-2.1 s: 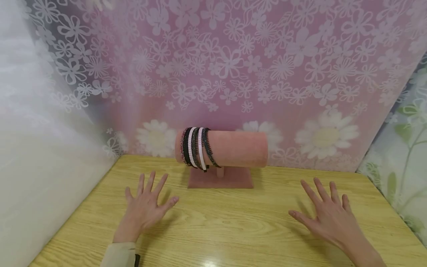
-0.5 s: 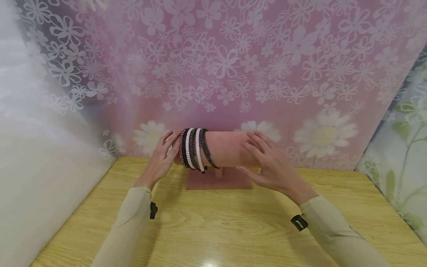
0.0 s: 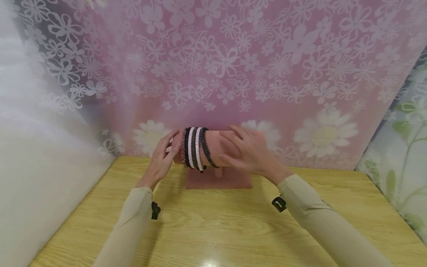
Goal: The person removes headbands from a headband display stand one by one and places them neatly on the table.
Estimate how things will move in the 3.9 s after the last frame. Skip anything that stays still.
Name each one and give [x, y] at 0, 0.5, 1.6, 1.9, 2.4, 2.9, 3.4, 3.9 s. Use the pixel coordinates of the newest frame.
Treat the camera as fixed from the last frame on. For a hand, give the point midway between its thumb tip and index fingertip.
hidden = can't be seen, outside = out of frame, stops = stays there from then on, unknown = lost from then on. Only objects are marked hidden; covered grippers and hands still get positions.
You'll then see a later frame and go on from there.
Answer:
right hand: [225, 145] [211, 138] [207, 139] [207, 140] [208, 140] [209, 141] [212, 141] [215, 141]

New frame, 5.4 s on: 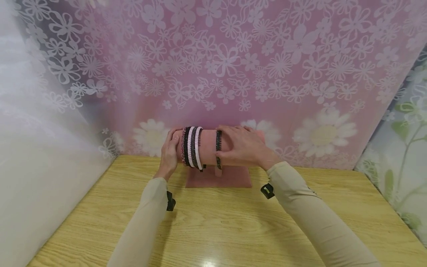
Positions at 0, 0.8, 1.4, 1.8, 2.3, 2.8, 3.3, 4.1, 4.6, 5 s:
black toothed headband: [219, 148] [224, 148] [226, 149] [227, 149] [230, 149] [233, 149] [236, 149] [241, 150] [243, 150] [245, 150]
right hand: [221, 141] [226, 141] [228, 141] [230, 141] [232, 141] [235, 141] [238, 141] [243, 141] [245, 141] [246, 142]

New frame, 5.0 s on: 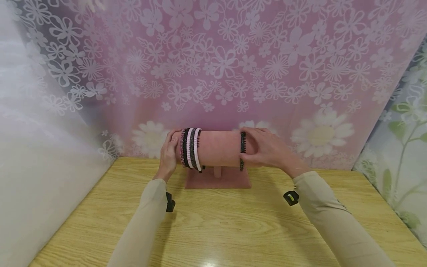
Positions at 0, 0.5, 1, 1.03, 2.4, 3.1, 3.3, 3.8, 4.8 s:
black toothed headband: [243, 151] [244, 150] [248, 150] [249, 150] [255, 150] [257, 150] [259, 150] stops
right hand: [245, 143] [246, 143] [249, 144] [250, 144] [256, 144] [258, 143] [258, 143] [261, 144] [265, 153]

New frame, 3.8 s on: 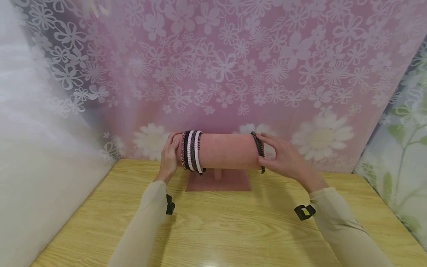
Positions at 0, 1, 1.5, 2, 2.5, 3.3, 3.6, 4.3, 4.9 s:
black toothed headband: [260, 151] [260, 150] [261, 149] [267, 149] [278, 153] [297, 164] [303, 170] [316, 177] [328, 181]
right hand: [261, 147] [265, 155] [267, 155] [274, 158] [284, 165] [303, 178] [309, 184] [321, 191] [332, 195]

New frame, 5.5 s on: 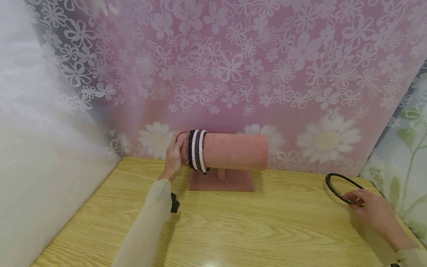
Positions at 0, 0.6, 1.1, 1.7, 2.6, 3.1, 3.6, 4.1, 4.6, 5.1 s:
black toothed headband: [344, 188] [351, 192] [354, 192] stops
right hand: [349, 202] [358, 204] [362, 206] [356, 199] [332, 178] [319, 171] [303, 163] [288, 154] [273, 146] [258, 140]

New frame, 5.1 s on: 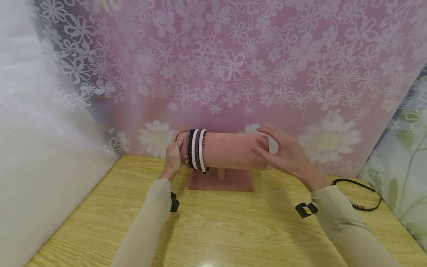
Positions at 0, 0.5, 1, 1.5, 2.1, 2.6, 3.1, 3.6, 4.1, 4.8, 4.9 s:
right hand: [259, 140] [243, 141] [234, 138] [226, 134] [216, 132] [209, 131] [207, 134] [208, 139] stops

